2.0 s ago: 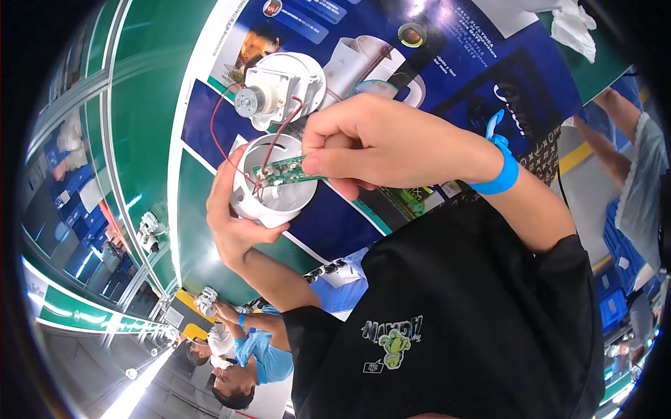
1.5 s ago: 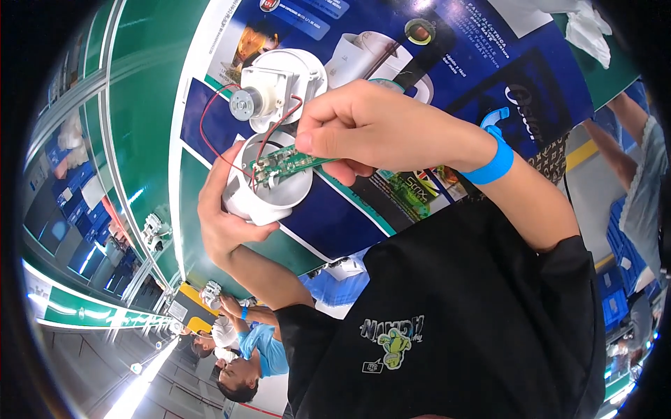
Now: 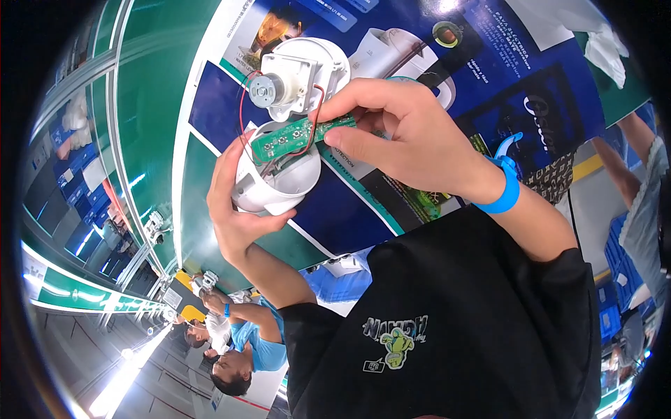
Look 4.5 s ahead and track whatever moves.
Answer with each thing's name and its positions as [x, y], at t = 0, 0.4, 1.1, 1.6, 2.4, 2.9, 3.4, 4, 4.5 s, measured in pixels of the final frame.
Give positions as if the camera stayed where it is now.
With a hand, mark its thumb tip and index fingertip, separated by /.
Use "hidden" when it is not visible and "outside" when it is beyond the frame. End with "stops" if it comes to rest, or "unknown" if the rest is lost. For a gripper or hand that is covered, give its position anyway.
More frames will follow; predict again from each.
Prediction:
white cylindrical housing: [276, 173] [281, 176] [286, 178] [286, 183] [295, 194] [303, 195] [308, 187] [302, 161] [307, 154]
white motor assembly with wires: [301, 80] [298, 89] [302, 80] [295, 77] [300, 79] [309, 88] [307, 85] [315, 85] [324, 78]
green circuit board: [294, 137] [303, 156] [302, 149] [298, 139] [310, 144] [317, 155] [340, 141] [365, 125] [337, 112]
left hand: [293, 206]/[240, 139] [291, 211]/[246, 139] [290, 225]/[256, 134] [275, 230]/[264, 135] [271, 240]/[284, 145] [285, 236]/[306, 150] [277, 202]/[310, 136] [274, 167]/[305, 132] [308, 176]/[281, 129]
right hand: [336, 140]/[319, 123] [340, 153]/[322, 138] [342, 147]/[320, 129] [332, 138]/[330, 125] [348, 141]/[328, 126] [349, 156]/[327, 144] [367, 135]/[343, 109] [358, 91]/[311, 54] [379, 119]/[363, 106]

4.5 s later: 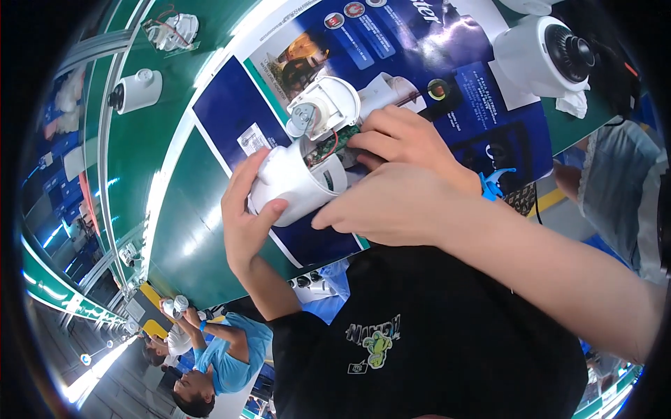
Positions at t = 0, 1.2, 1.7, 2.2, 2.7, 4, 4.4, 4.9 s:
white cylindrical housing: [296, 182] [295, 182] [315, 167] [321, 148] [305, 171] [336, 131] [346, 129] [353, 86]
white motor assembly with wires: [324, 108] [305, 101] [351, 79] [357, 67] [348, 93] [346, 97] [340, 117] [303, 90]
green circuit board: [331, 145] [316, 175] [335, 162] [341, 142] [326, 166] hidden hidden hidden
left hand: [295, 205]/[272, 153] [306, 219]/[258, 142] [325, 208]/[277, 127] [333, 190]/[292, 106] [310, 214]/[269, 134] [348, 176]/[289, 100] [361, 151]/[387, 80] [343, 92]/[309, 31]
right hand: [370, 156]/[358, 142] [323, 153]/[332, 163] [338, 143]/[343, 163] [350, 131]/[344, 142] [391, 123]/[388, 78] [360, 183]/[328, 69] [356, 169]/[327, 87] [334, 133]/[351, 42]

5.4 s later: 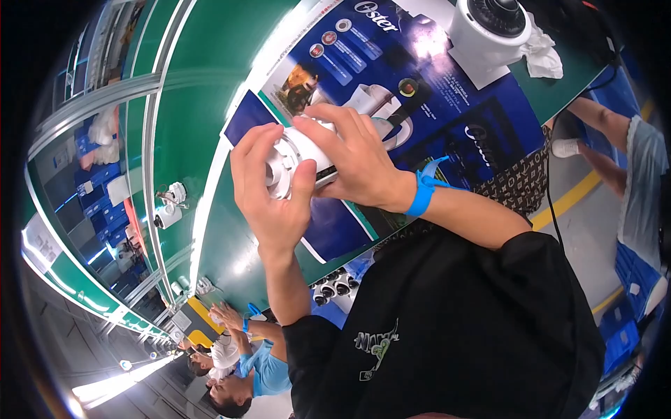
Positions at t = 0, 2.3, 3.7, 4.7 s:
white cylindrical housing: [315, 155] [342, 152] [185, 99] [157, 177]
white motor assembly with wires: [285, 168] [287, 125] hidden hidden
white cylindrical housing: hidden [168, 25] [168, 25] [256, 170]
left hand: [307, 158]/[277, 129] [371, 216]/[263, 122] [185, 90]/[158, 58] [340, 150]/[281, 125]
right hand: [312, 182]/[298, 121] [321, 136]/[296, 137] [345, 123]/[334, 109] [346, 159]/[306, 96]

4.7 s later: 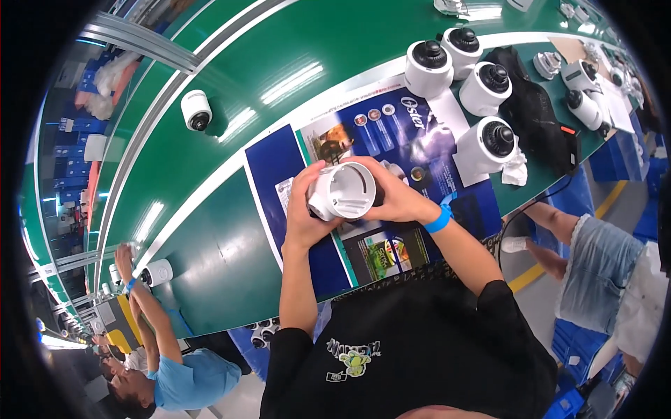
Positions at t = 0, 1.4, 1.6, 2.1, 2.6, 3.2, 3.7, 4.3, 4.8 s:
white cylindrical housing: [342, 192] [326, 198] [334, 193] [344, 190] [333, 171] [290, 187] [282, 184] [296, 188] [334, 189]
white motor assembly with wires: [451, 6] [451, 6] [451, 6] [451, 6] [451, 6] [451, 6] [343, 22] [332, 37] [374, 126]
white cylindrical unit with black cap: [485, 146] [485, 146] [485, 146] [485, 146] [485, 146] [485, 146] [485, 146] [516, 165] [515, 237]
left hand: [349, 211]/[321, 172] [311, 237]/[297, 185] [310, 230]/[297, 178] [297, 230]/[286, 186] [340, 221]/[306, 184] [328, 211]/[299, 180] [334, 211]/[305, 180] [333, 209]/[305, 178] [326, 204]/[302, 172]
right hand: [357, 218]/[347, 159] [374, 165]/[367, 155] [354, 213]/[344, 181] [348, 224]/[339, 189] [359, 204]/[338, 165] [295, 134]/[283, 99] [329, 35]/[369, 7] [324, 34]/[355, 23] [363, 152]/[387, 98]

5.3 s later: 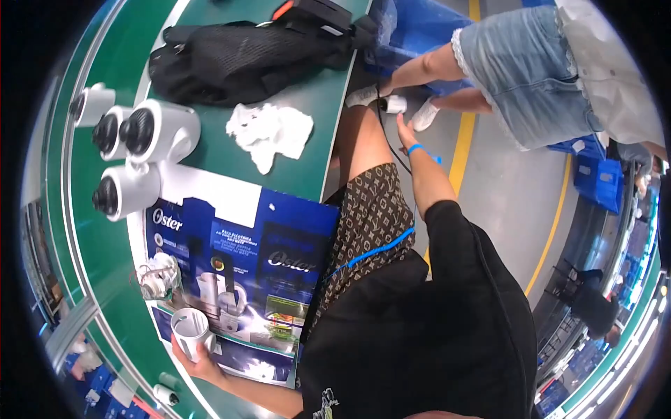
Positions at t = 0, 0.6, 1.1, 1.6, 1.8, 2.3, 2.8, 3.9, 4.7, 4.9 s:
white cylindrical housing: [193, 331] [187, 337] [190, 333] [187, 338] [184, 339] [186, 360] [189, 381] [193, 346] [185, 331] [186, 346]
white cylindrical unit with black cap: [393, 104] [393, 104] hidden hidden hidden hidden hidden hidden [157, 176] [165, 162]
left hand: [197, 335]/[172, 331] [185, 351]/[168, 343] [186, 345]/[170, 340] [184, 350]/[168, 344] [185, 352]/[163, 348] [209, 398]/[183, 386] [218, 388]/[177, 379] [216, 351]/[174, 344] [209, 336]/[166, 337] [210, 349]/[169, 350]
right hand: [403, 114]/[415, 120] [393, 153]/[390, 153] [389, 187]/[386, 186] [344, 180]/[342, 171] [336, 170]/[338, 158] [343, 112]/[349, 108] [130, 128]/[132, 124] [384, 131]/[378, 131] [171, 241]/[128, 163] [178, 214]/[151, 141]

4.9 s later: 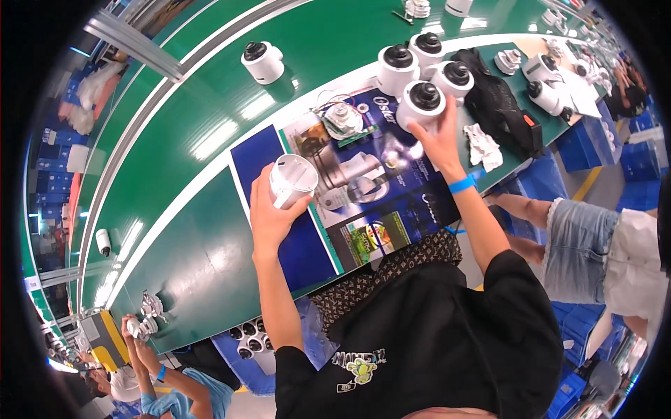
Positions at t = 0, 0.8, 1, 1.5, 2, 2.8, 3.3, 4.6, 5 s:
white cylindrical housing: [292, 180] [269, 198] [271, 196] [277, 202] [291, 217] stops
white motor assembly with wires: [343, 120] [343, 120] [344, 120] [342, 157] [336, 161] stops
narrow green circuit board: hidden [367, 135] [350, 148] [325, 211] [322, 201] [323, 207] stops
left hand: [306, 202]/[272, 167] [288, 219]/[250, 183] [289, 220]/[250, 182] [293, 228]/[260, 185] [295, 243]/[287, 197] [298, 239]/[283, 195] stops
right hand: [408, 128]/[442, 96] [366, 139]/[366, 136] [353, 145]/[353, 138] [351, 208]/[330, 203] [338, 205]/[333, 198] [339, 211]/[338, 205] stops

